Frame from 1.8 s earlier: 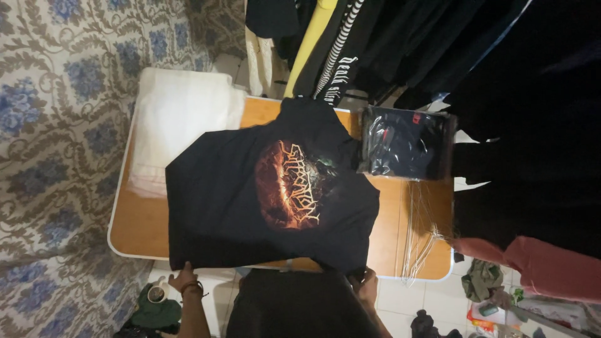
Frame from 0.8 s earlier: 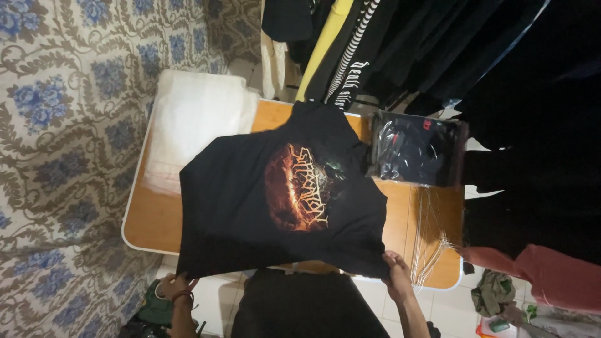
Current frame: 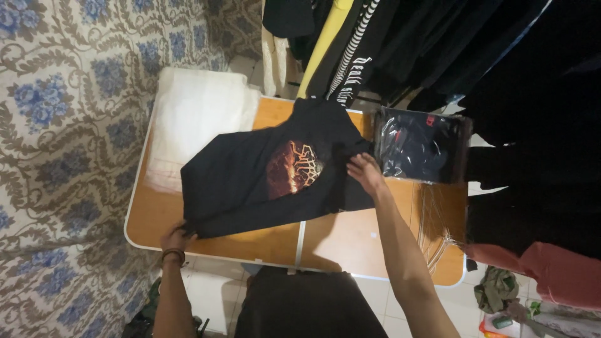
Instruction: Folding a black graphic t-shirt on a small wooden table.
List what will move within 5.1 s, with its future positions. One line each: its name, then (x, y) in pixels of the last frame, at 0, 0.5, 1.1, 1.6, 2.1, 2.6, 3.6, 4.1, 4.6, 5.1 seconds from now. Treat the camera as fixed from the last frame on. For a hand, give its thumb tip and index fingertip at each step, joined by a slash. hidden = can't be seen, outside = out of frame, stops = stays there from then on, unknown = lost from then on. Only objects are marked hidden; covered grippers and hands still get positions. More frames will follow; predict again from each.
black graphic t-shirt: (282, 178) (283, 178) (282, 182) (286, 188) (286, 197) (287, 206) (283, 206) (287, 205) stops
left hand: (192, 231)/(189, 225) (197, 236)/(190, 228) (202, 233)/(186, 226) (190, 233)/(181, 232) (175, 227)/(169, 226) (185, 240)/(176, 234) (268, 242)/(269, 226) (247, 231)/(245, 225) (231, 220)/(227, 216) (196, 221)/(187, 215)
right hand: (360, 157)/(361, 153) (378, 215)/(384, 195) (379, 206)/(381, 203) (380, 232)/(379, 231) (378, 252)/(379, 253) (387, 260)/(385, 259) (344, 229)/(341, 214) (336, 196)/(334, 194) (342, 241)/(357, 226) (343, 241)/(357, 225)

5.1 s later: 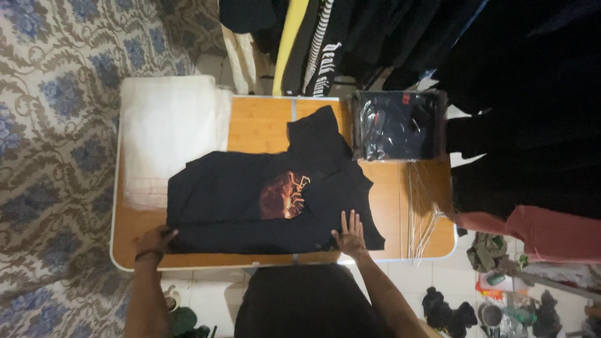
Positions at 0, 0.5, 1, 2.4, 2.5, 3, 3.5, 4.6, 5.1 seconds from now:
left hand: (178, 233)/(168, 229) (175, 242)/(163, 235) (266, 250)/(266, 230) (191, 237)/(162, 241) (222, 225)/(205, 215) (300, 200)/(303, 188) (303, 196)/(299, 192) (310, 191)/(304, 185) (310, 199)/(307, 189)
right hand: (332, 229)/(344, 211) (330, 232)/(343, 212) (306, 255)/(296, 238) (371, 240)/(390, 229) (363, 231)/(376, 217) (326, 210)/(329, 190) (329, 205)/(332, 185) (331, 188)/(340, 174) (339, 182)/(340, 177)

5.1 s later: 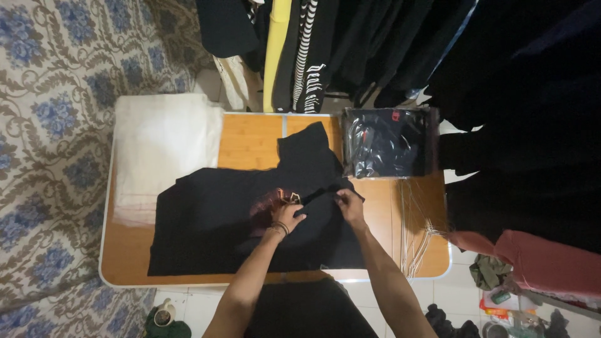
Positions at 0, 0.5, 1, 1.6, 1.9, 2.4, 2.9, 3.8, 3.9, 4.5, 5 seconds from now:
black graphic t-shirt: (262, 216) (260, 213) (261, 214) (260, 213) (261, 213) (263, 213) (264, 212) (266, 214) (266, 217) (271, 226) (273, 226)
left hand: (306, 216)/(303, 205) (305, 236)/(311, 230) (304, 259)/(313, 247) (304, 259)/(307, 236) (300, 261)/(300, 235) (295, 261)/(297, 237) (204, 258)/(177, 253) (162, 266)/(153, 268) (162, 274)/(152, 274) (162, 237)/(154, 236) (188, 195)/(178, 197)
right hand: (336, 197)/(337, 193) (351, 232)/(345, 225) (352, 258)/(349, 250) (313, 248)/(320, 226) (319, 246)/(330, 226) (328, 243)/(345, 225) (356, 249)/(376, 237) (359, 250)/(370, 252) (361, 251)/(372, 253) (354, 247)/(367, 232) (313, 246)/(328, 227)

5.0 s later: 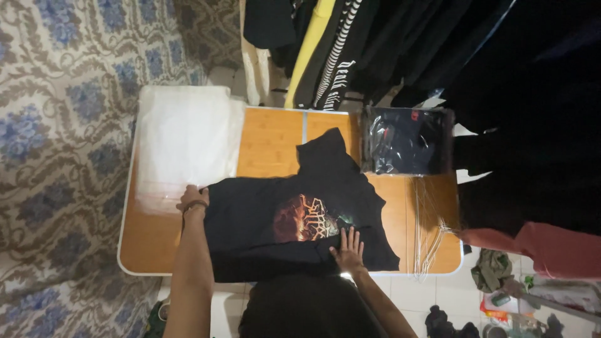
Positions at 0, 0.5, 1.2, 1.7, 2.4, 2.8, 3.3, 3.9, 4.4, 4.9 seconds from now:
left hand: (207, 189)/(196, 190) (196, 167)/(192, 167) (174, 172)/(172, 171) (203, 195)/(203, 175) (198, 185)/(192, 187) (195, 181)/(190, 185) (177, 178)/(163, 170) (202, 210)/(181, 203) (228, 260)/(207, 250) (212, 256)/(184, 260)
right hand: (329, 246)/(344, 227) (330, 249)/(345, 228) (331, 249)/(346, 229) (330, 248)/(345, 228) (330, 249)/(345, 228) (332, 247)/(346, 228) (331, 246)/(346, 227) (334, 245)/(348, 226) (360, 258)/(371, 241) (360, 256)/(372, 236)

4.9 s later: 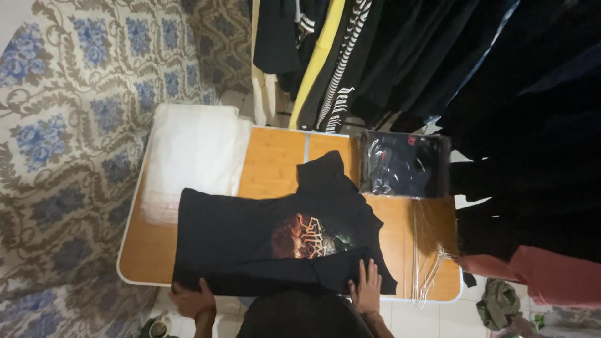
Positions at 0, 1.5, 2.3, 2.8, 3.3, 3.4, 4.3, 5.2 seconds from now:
black graphic t-shirt: (282, 240) (280, 245) (281, 246) (281, 250) (279, 249) (279, 249) (275, 238) (270, 231)
left hand: (203, 277)/(175, 280) (180, 298)/(176, 301) (200, 221)/(199, 214) (185, 208)/(181, 212) (201, 214)/(194, 203) (202, 218)/(196, 205) (187, 200)/(186, 199) (154, 227)/(152, 223)
right hand: (351, 279)/(363, 259) (340, 288)/(346, 262) (339, 292)/(347, 263) (339, 296)/(350, 265) (331, 223)/(334, 212) (329, 205)/(331, 195) (331, 181)/(342, 168) (326, 251)/(331, 234)

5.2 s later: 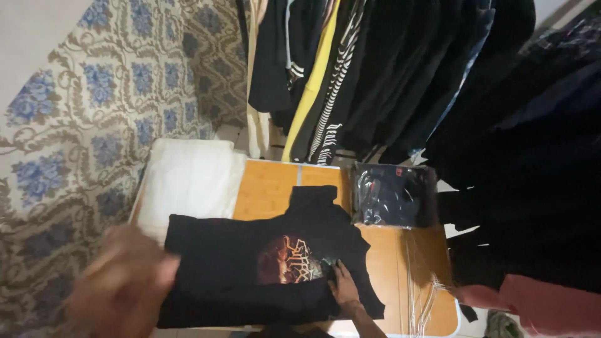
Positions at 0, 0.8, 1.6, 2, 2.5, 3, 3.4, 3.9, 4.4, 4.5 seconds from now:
black graphic t-shirt: (271, 263) (273, 267) (275, 274) (276, 277) (275, 274) (274, 270) (276, 271) (278, 267) (277, 294) (276, 295)
left hand: (167, 266)/(166, 262) (223, 307)/(202, 290) (221, 314)/(200, 299) (221, 315)/(199, 299) (220, 314)/(199, 299) (203, 232)/(205, 217) (204, 237)/(207, 225) (203, 241)/(201, 235) (194, 293)/(196, 284) (192, 299)/(193, 291)
right hand: (329, 282)/(333, 263) (335, 301)/(346, 280) (336, 313)/(350, 292) (335, 321)/(349, 298) (334, 320)/(350, 293) (330, 222)/(332, 214) (330, 209)/(341, 195) (343, 216)/(344, 215) (348, 304)/(346, 295) (347, 303)/(347, 296)

